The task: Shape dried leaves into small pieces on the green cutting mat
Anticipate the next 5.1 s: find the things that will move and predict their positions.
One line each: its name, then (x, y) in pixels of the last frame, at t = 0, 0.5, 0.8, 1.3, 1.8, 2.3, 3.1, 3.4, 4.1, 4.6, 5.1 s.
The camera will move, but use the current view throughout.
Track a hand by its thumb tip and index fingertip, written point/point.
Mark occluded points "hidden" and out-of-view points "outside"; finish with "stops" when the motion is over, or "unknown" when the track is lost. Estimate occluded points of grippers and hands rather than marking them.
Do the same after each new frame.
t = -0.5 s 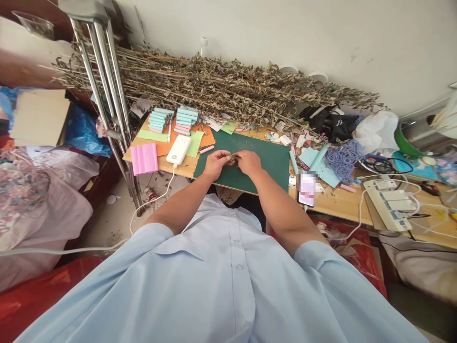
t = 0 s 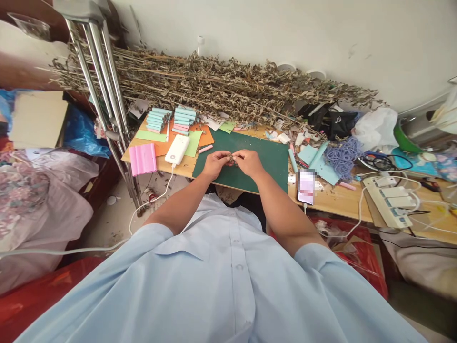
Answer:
left hand: (232, 157)/(230, 155) (231, 157)/(228, 155) (230, 156)/(228, 154) (234, 159)/(234, 156) (232, 159)/(235, 162) (229, 154)/(229, 155) (230, 155)/(232, 157) (231, 155)/(232, 162) (231, 154)/(228, 153) (232, 154)/(231, 152) (234, 159)/(234, 153)
right hand: (235, 157)/(230, 157) (234, 157)/(232, 157) (237, 152)/(236, 153) (235, 154)/(233, 154) (235, 157)/(234, 157) (241, 148)/(240, 149) (237, 152)/(234, 148) (230, 157)/(228, 155) (234, 156)/(230, 152) (233, 157)/(231, 155) (233, 157)/(232, 156)

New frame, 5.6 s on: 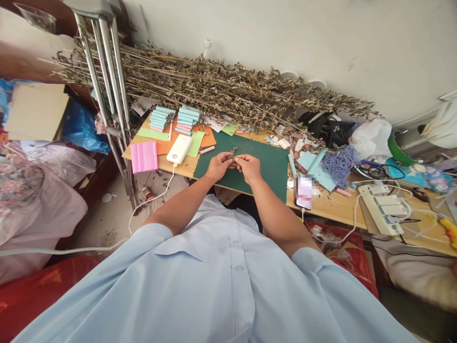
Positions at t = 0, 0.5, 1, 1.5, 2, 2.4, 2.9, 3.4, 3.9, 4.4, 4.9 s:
small clump of dried leaves: (234, 160) (235, 159) (234, 164) (228, 160) (230, 160) (230, 161) (231, 159) (223, 157) (225, 159) (229, 161) (228, 162)
left hand: (235, 160)/(233, 155) (235, 161)/(234, 155) (232, 164)/(236, 160) (226, 153)/(226, 151) (230, 155)/(227, 153) (234, 158)/(230, 158) (227, 153)/(224, 154) (220, 151)/(217, 151) (228, 155)/(224, 155) (230, 157)/(229, 159) (228, 160)/(229, 161)
right hand: (236, 158)/(235, 159) (235, 157)/(235, 158) (236, 162)/(235, 161) (235, 163)/(232, 163) (235, 158)/(232, 152) (234, 160)/(231, 161) (236, 156)/(235, 156) (228, 161)/(224, 162) (228, 161)/(223, 154) (230, 163)/(227, 160) (230, 164)/(227, 163)

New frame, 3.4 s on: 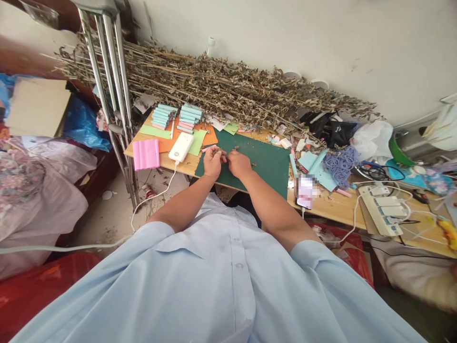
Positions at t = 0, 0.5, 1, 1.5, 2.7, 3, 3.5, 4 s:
left hand: (221, 150)/(219, 150) (230, 154)/(226, 154) (232, 156)/(231, 158) (230, 159)/(230, 160) (228, 159)/(227, 159) (226, 159)/(226, 158) (221, 158)/(221, 157) (223, 157)/(221, 157)
right hand: (230, 160)/(225, 161) (229, 160)/(225, 153) (232, 161)/(229, 159) (231, 163)/(228, 162) (229, 161)/(227, 163) (228, 158)/(227, 159) (233, 152)/(231, 152) (231, 153)/(226, 151)

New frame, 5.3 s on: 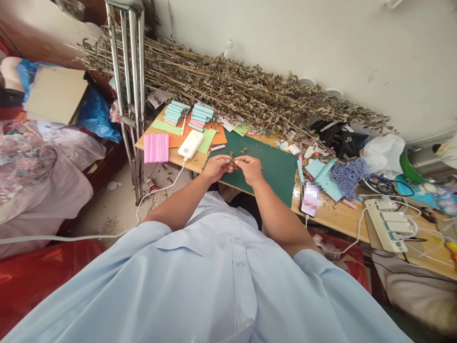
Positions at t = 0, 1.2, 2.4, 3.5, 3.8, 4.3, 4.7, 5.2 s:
pink paper tube: (218, 148) (218, 148) (218, 148) (218, 148) (218, 148) (220, 147) (228, 156) (236, 171)
left hand: (232, 161)/(231, 160) (236, 160)/(234, 160) (238, 160)/(234, 161) (224, 161)/(226, 163) (225, 163)/(227, 163) (216, 148)/(218, 147) (230, 155)/(232, 155) (237, 171)/(240, 170)
right hand: (235, 160)/(234, 160) (235, 162)/(231, 159) (236, 164)/(232, 165) (235, 169)/(233, 171) (241, 170)/(236, 170) (254, 184)/(250, 183) (256, 184)/(252, 183) (252, 185)/(250, 179)

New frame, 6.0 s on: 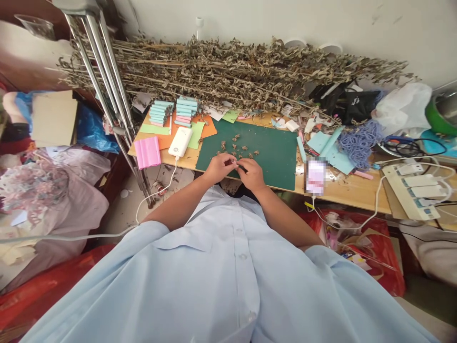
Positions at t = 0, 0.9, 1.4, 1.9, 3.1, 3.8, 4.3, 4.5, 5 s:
right hand: (237, 166)/(234, 164) (249, 164)/(244, 160) (250, 164)/(245, 164) (242, 158)/(240, 160) (241, 160)/(238, 162) (242, 160)/(239, 161) (236, 162)/(237, 156) (238, 162)/(238, 156) (236, 162)/(238, 162)

